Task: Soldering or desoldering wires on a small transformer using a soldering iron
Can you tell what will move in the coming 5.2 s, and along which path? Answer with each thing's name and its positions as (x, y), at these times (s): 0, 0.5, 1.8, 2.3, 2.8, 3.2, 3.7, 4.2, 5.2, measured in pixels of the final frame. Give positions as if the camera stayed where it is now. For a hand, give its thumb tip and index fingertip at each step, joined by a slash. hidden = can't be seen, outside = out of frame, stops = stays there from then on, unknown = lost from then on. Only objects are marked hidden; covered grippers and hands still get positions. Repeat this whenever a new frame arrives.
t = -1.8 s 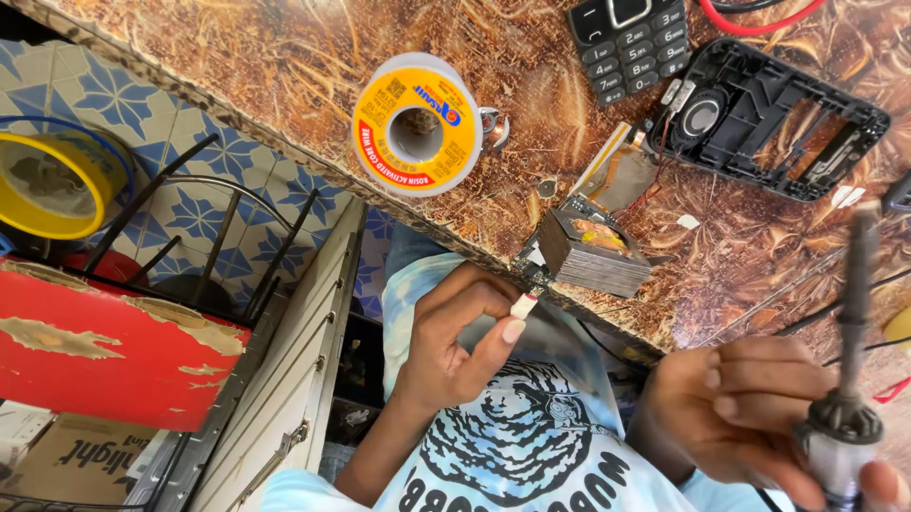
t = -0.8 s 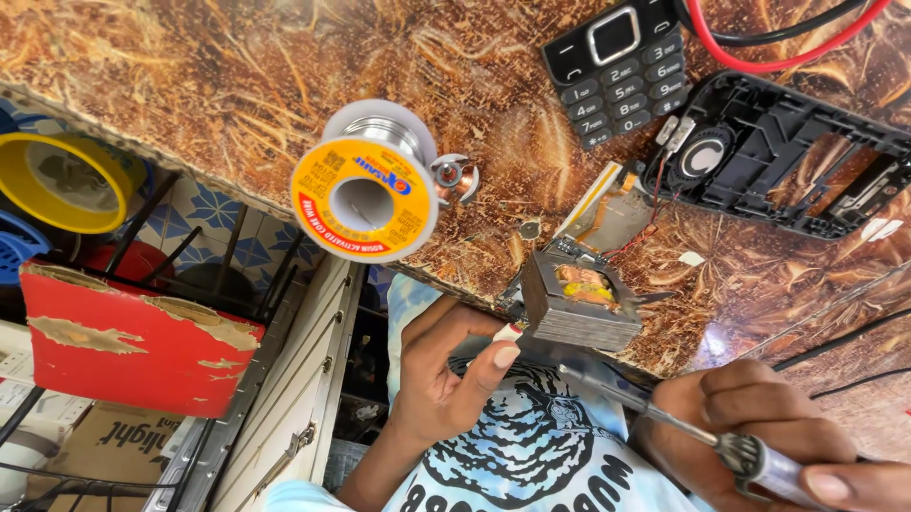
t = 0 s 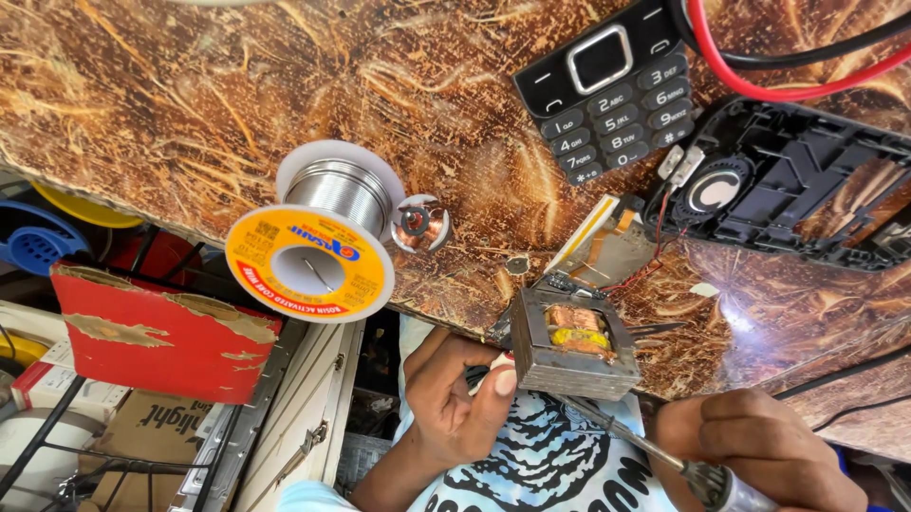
soldering iron: (707, 482) (704, 482) (714, 466) (735, 467) (748, 454) (739, 430) (726, 427) stops
right hand: (737, 478)/(724, 481) (702, 499)/(715, 469) (641, 432)/(719, 454) (794, 483)/(813, 499) outside/(825, 475) (859, 499)/(821, 452) (832, 489)/(805, 447) stops

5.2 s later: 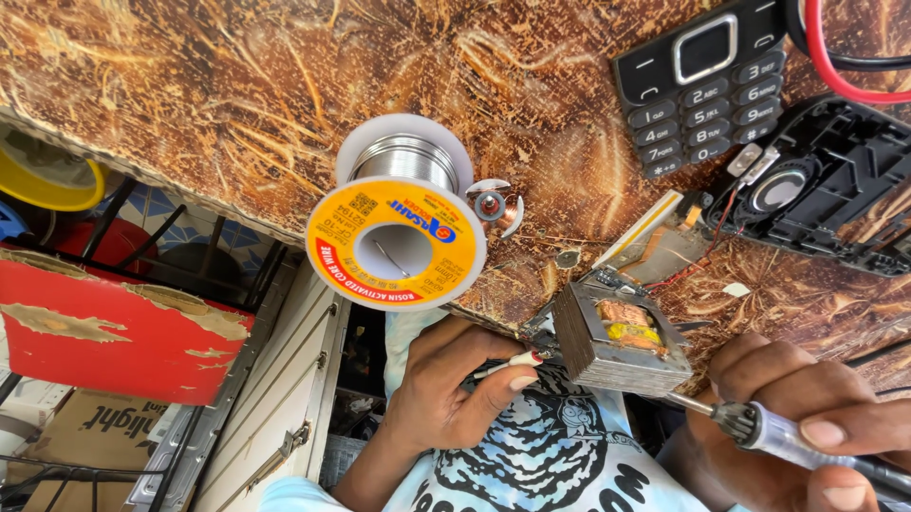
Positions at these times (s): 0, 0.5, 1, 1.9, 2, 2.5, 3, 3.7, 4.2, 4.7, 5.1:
soldering iron: (735, 420) (734, 419) (735, 420) (744, 429) (742, 429) (739, 431) (735, 437) (732, 439) (736, 438) (725, 438) (721, 440)
left hand: (525, 373)/(523, 356) (523, 372)/(528, 357) (525, 374)/(529, 355) (525, 371)/(522, 362) (525, 371)/(521, 360) (523, 366)/(525, 359) (522, 367)/(516, 355) (516, 367)/(518, 359) (510, 371)/(517, 367) (505, 377)/(521, 370) (503, 378)/(518, 368)
right hand: (848, 476)/(814, 440) (849, 479)/(814, 439) (845, 473)/(814, 438) (866, 499)/(815, 448) (868, 499)/(816, 449) (859, 492)/(811, 450) (809, 444)/(811, 455) (753, 443)/(807, 453) (750, 437)/(808, 459) (740, 456)/(795, 458) (759, 480)/(792, 462)

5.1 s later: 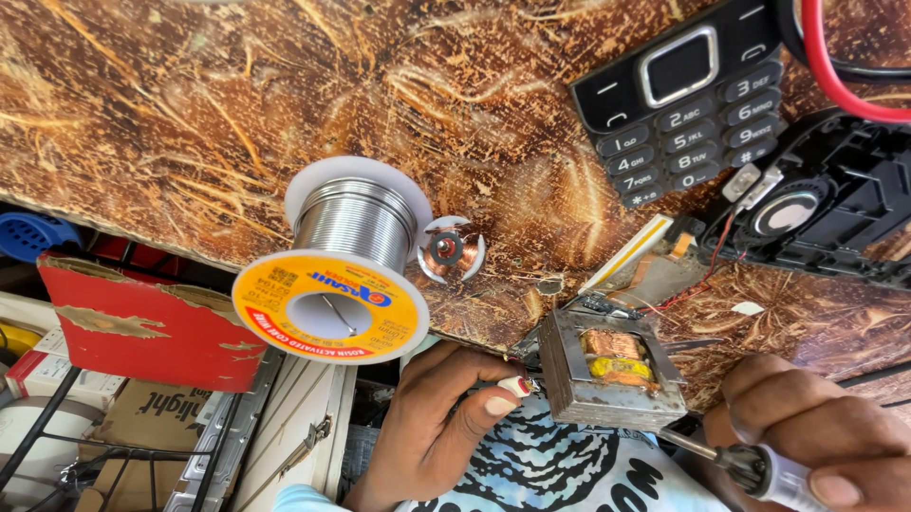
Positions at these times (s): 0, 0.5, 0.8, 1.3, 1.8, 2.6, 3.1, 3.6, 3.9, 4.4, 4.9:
soldering iron: (740, 464) (742, 466) (743, 465) (741, 462) (751, 465) (726, 480) (726, 481) (729, 482) (729, 481) (727, 480) (748, 480)
right hand: (782, 510)/(820, 494) outside/(821, 497) (797, 503)/(821, 492) (754, 481)/(818, 491) (827, 505)/(823, 502) outside outside outside outside/(805, 503) (861, 507)/(794, 498) outside/(830, 499)

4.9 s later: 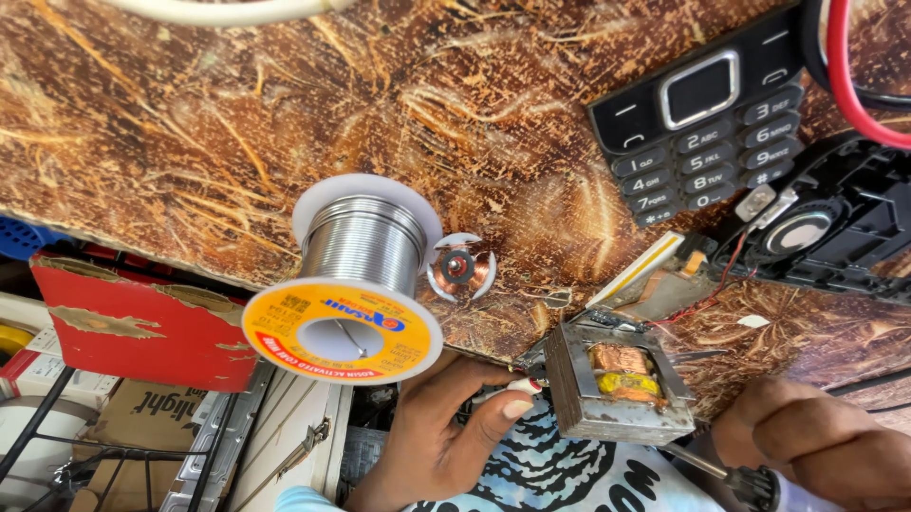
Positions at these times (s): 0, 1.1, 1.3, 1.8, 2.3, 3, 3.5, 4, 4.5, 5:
soldering iron: (750, 486) (737, 486) (736, 486) (713, 483) (707, 481) (706, 482) (707, 482) (753, 488) (742, 470) (733, 476)
left hand: (518, 400)/(526, 383) (516, 402)/(503, 387) (512, 401)/(498, 389) (517, 400)/(503, 387) (519, 398)/(500, 388) (522, 399)/(505, 390) (515, 396)/(504, 387) (503, 399)/(500, 390) (498, 399)/(522, 383) (498, 402)/(523, 384)
right hand: outside/(832, 506) (762, 488)/(810, 490) (770, 489)/(806, 486) (760, 490)/(802, 483) (767, 490)/(802, 482) (763, 491)/(804, 478) (751, 489)/(806, 477) (836, 478)/(814, 480) (834, 508)/(806, 505) outside/(808, 511)

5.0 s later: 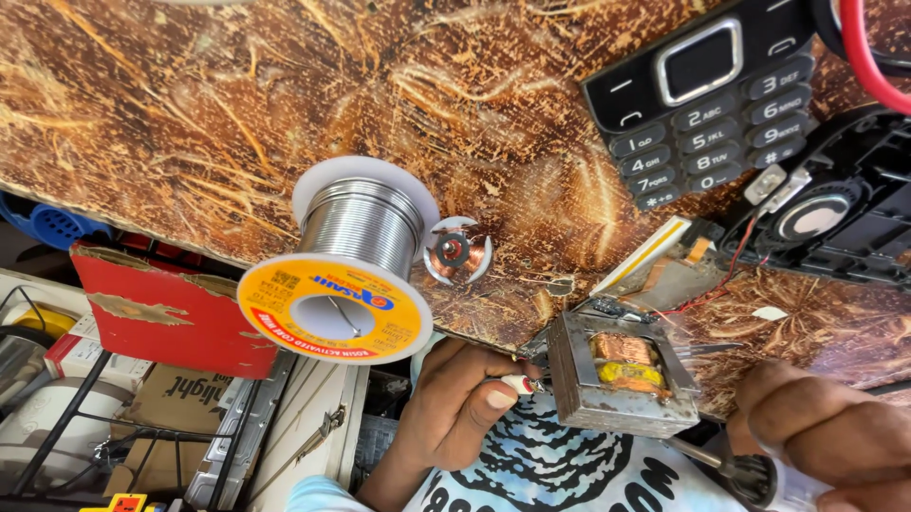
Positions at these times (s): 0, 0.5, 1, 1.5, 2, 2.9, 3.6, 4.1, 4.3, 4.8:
soldering iron: (749, 475) (746, 475) (750, 475) (748, 476) (747, 475) (746, 478) (780, 467) (779, 463) (808, 464) (787, 457)
left hand: (502, 391)/(531, 375) (505, 389)/(529, 377) (507, 390)/(528, 377) (505, 389)/(530, 377) (507, 390)/(531, 375) (507, 389)/(532, 376) (519, 391)/(526, 373) (526, 385)/(526, 365) (530, 385)/(541, 370) (531, 379)/(524, 368)
right hand: outside outside outside outside outside outside (779, 464)/(862, 488) outside/(871, 490) outside/(896, 494) outside/(889, 488)

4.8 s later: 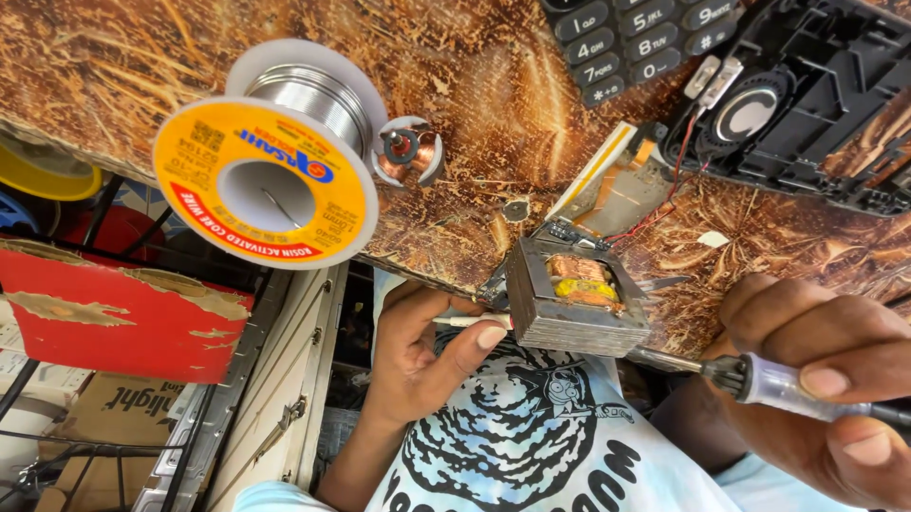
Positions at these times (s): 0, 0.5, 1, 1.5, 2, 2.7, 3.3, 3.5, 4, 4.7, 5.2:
soldering iron: (727, 374) (722, 375) (719, 378) (717, 379) (718, 378) (717, 378) (717, 378) (716, 378) (717, 380) (741, 391) (745, 395)
short white wire with red tip: (477, 320) (474, 318) (471, 320) (469, 320) (469, 320) (470, 319) (469, 320) (469, 319) (470, 319) (477, 343) (491, 333)
left hand: (493, 328)/(487, 322) (495, 328)/(481, 321) (493, 330)/(479, 320) (493, 329)/(477, 320) (493, 330)/(477, 323) (495, 329)/(479, 320) (494, 329)/(485, 322) (492, 329)/(486, 322) (492, 328)/(482, 326) (475, 355)/(482, 340) (491, 341)/(500, 330)
right hand: (859, 437)/(812, 390) (851, 445)/(806, 397) (842, 446)/(798, 402) (836, 442)/(801, 402) (832, 441)/(801, 400) (833, 441)/(802, 402) (837, 444)/(800, 404) (831, 438)/(797, 400) (839, 445)/(799, 406) (880, 454)/(819, 413) (854, 438)/(812, 412)

